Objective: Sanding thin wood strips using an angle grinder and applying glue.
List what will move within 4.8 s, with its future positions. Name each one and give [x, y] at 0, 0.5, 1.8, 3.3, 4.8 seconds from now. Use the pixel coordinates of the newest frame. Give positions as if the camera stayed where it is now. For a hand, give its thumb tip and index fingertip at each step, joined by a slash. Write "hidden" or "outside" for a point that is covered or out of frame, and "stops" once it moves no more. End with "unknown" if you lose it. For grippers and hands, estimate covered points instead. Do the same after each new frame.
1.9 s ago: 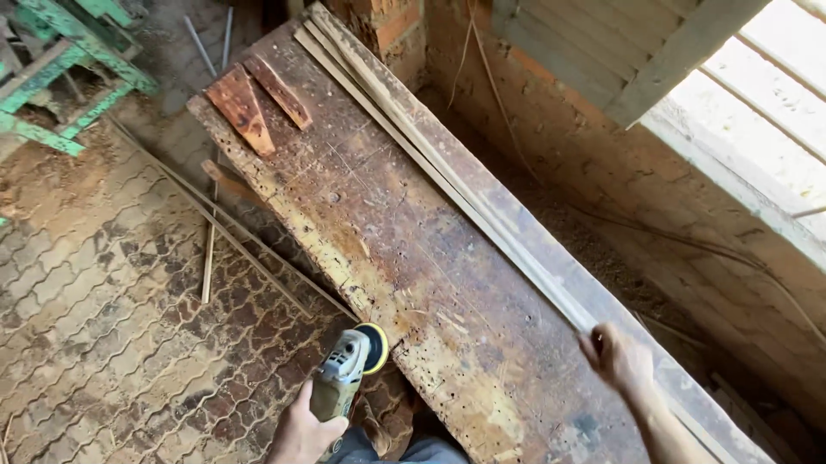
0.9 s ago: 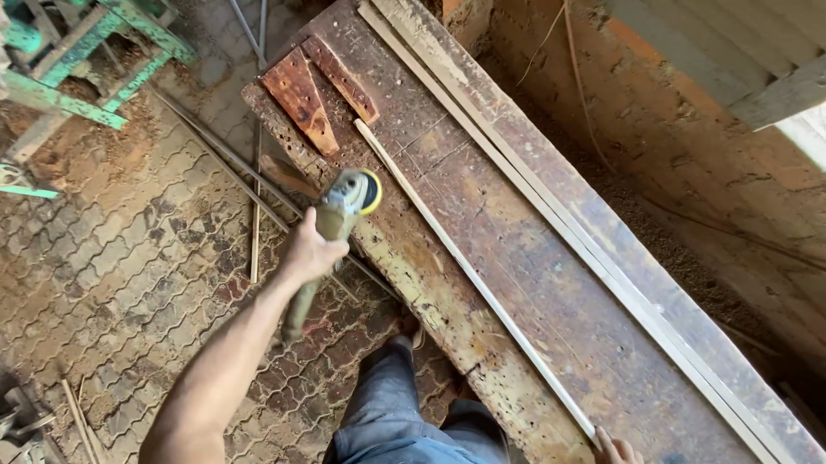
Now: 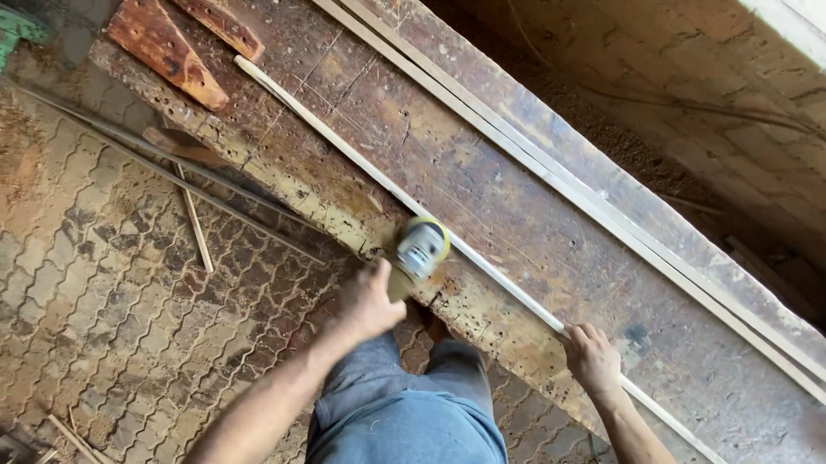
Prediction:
angle grinder with yellow sanding pad: [405, 276] [386, 264] [438, 300] [559, 393] outside
long thin wood strip: [478, 260] [466, 249] [458, 255] [488, 278] [521, 291]
left hand: [397, 296]/[385, 266] [387, 289]/[373, 264] [422, 326]/[410, 301] [538, 409]/[517, 380] outside
right hand: [563, 335]/[569, 327] [571, 338]/[573, 325] [593, 356]/[603, 357] [622, 372]/[635, 353] [699, 431]/[685, 421]

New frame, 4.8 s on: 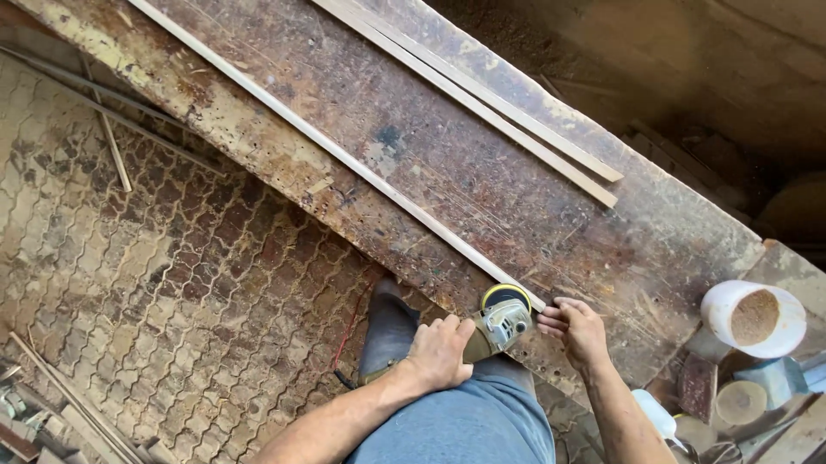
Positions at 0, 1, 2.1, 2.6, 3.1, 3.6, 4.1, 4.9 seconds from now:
angle grinder with yellow sanding pad: [480, 339] [175, 189] [189, 140] [224, 134] [260, 192] [192, 187] stops
long thin wood strip: [323, 142] [332, 138] [332, 138] [332, 138] [332, 138] [332, 138] [332, 138] [356, 178]
small white glue bottle with nozzle: [654, 414] [654, 414] [654, 414] [654, 414] [654, 414] [681, 382] [511, 312] [337, 262]
left hand: [465, 364]/[466, 332] [220, 192]/[176, 184] [226, 148]/[219, 144] [269, 143]/[247, 142] [250, 141]/[265, 149] [435, 265]/[425, 240] [517, 319]/[515, 299] [404, 268]/[391, 266]
right hand: [565, 306]/[556, 300] [276, 292]/[292, 269] [320, 255]/[332, 223] [468, 391]/[472, 394] [502, 370]/[511, 368] [645, 369]/[691, 379] [513, 321]/[513, 289] [537, 291]/[551, 281]

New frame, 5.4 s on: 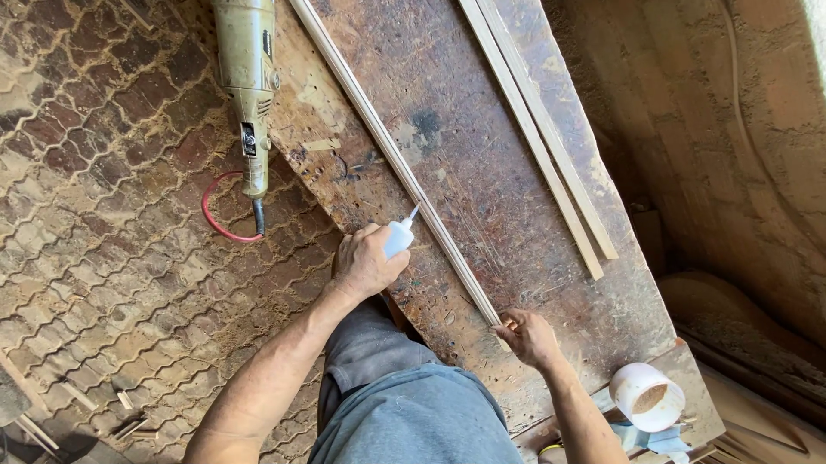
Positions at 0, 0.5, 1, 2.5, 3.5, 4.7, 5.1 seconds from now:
long thin wood strip: [377, 129] [375, 124] [374, 122] [371, 103] [372, 110] [376, 67] [377, 68]
small white glue bottle with nozzle: [395, 240] [399, 240] [398, 235] [416, 244] [434, 273] [455, 63] [448, 58]
left hand: [410, 253]/[391, 245] [412, 253]/[395, 245] [405, 249]/[390, 243] [418, 248]/[405, 247] [429, 286]/[415, 257] [454, 85]/[448, 53] [453, 88]/[443, 73]
right hand: [494, 330]/[500, 329] [494, 329]/[500, 329] [494, 328]/[500, 328] [482, 324]/[496, 316] [518, 324]/[528, 321] [501, 290]/[502, 288] [437, 182]/[439, 182]

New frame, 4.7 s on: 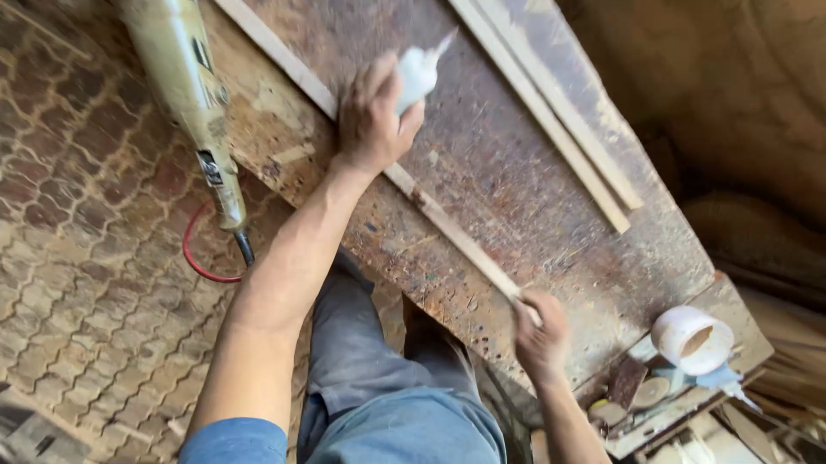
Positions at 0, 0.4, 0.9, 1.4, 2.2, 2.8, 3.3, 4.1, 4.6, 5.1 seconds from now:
long thin wood strip: [323, 99] [326, 99] [324, 94] [325, 98] [326, 91] [309, 65] [302, 65] [304, 26] outside outside
small white glue bottle with nozzle: [413, 77] [381, 46] [368, 34] [360, 33] [381, 31] [375, 205] [390, 205] [699, 402] [587, 376] [597, 392]
left hand: [418, 92]/[403, 59] [417, 94]/[402, 81] [415, 89]/[403, 66] [410, 80]/[400, 75] [412, 76]/[392, 46] [379, 233]/[363, 221] [378, 228]/[358, 225] [461, 288]/[459, 262] [469, 377]/[472, 357] [245, 203]/[232, 201]
right hand: [516, 301]/[517, 298] [423, 204]/[425, 204] [428, 195]/[433, 189] [428, 189]/[433, 191] [348, 270]/[342, 233] [498, 272]/[505, 258] [495, 266]/[503, 256] [500, 283]/[502, 271] [534, 337]/[533, 328] [494, 352]/[505, 343]

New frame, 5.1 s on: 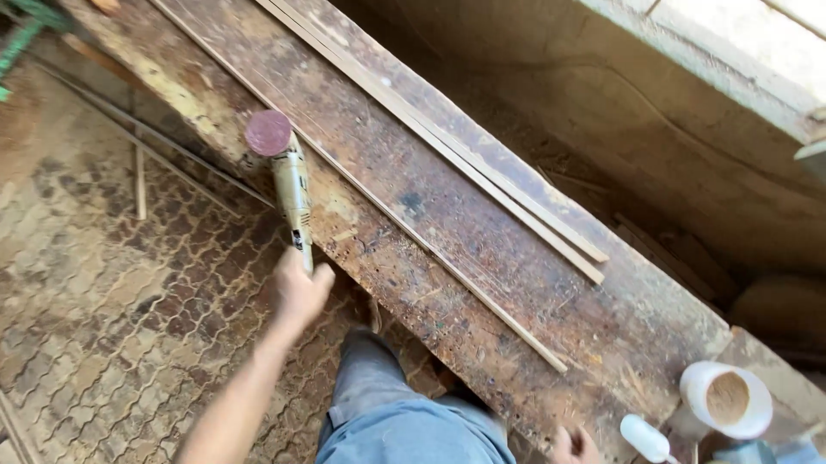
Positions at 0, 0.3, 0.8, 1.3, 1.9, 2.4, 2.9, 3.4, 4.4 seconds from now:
angle grinder with yellow sanding pad: [292, 187] [279, 171] [267, 175] [283, 197] [334, 221] [344, 240] [418, 307] [402, 284] [334, 239]
long thin wood strip: [348, 178] [348, 178] [348, 178] [348, 178] [348, 178] [326, 155] [335, 163] [335, 155] [324, 140]
left hand: [325, 270]/[318, 269] [308, 191]/[273, 175] [251, 183]/[293, 190] [324, 197]/[295, 187] [340, 252]/[333, 222] [345, 264]/[334, 241] [400, 336]/[394, 306] [384, 316]/[376, 289] [338, 252]/[358, 233]
right hand: [548, 424]/[560, 418] [433, 341]/[442, 334] [265, 262]/[271, 262] [307, 289]/[327, 276] [402, 342]/[419, 313] [516, 366]/[520, 364] [510, 361]/[513, 358] [509, 360]/[511, 356] [332, 340]/[342, 318]

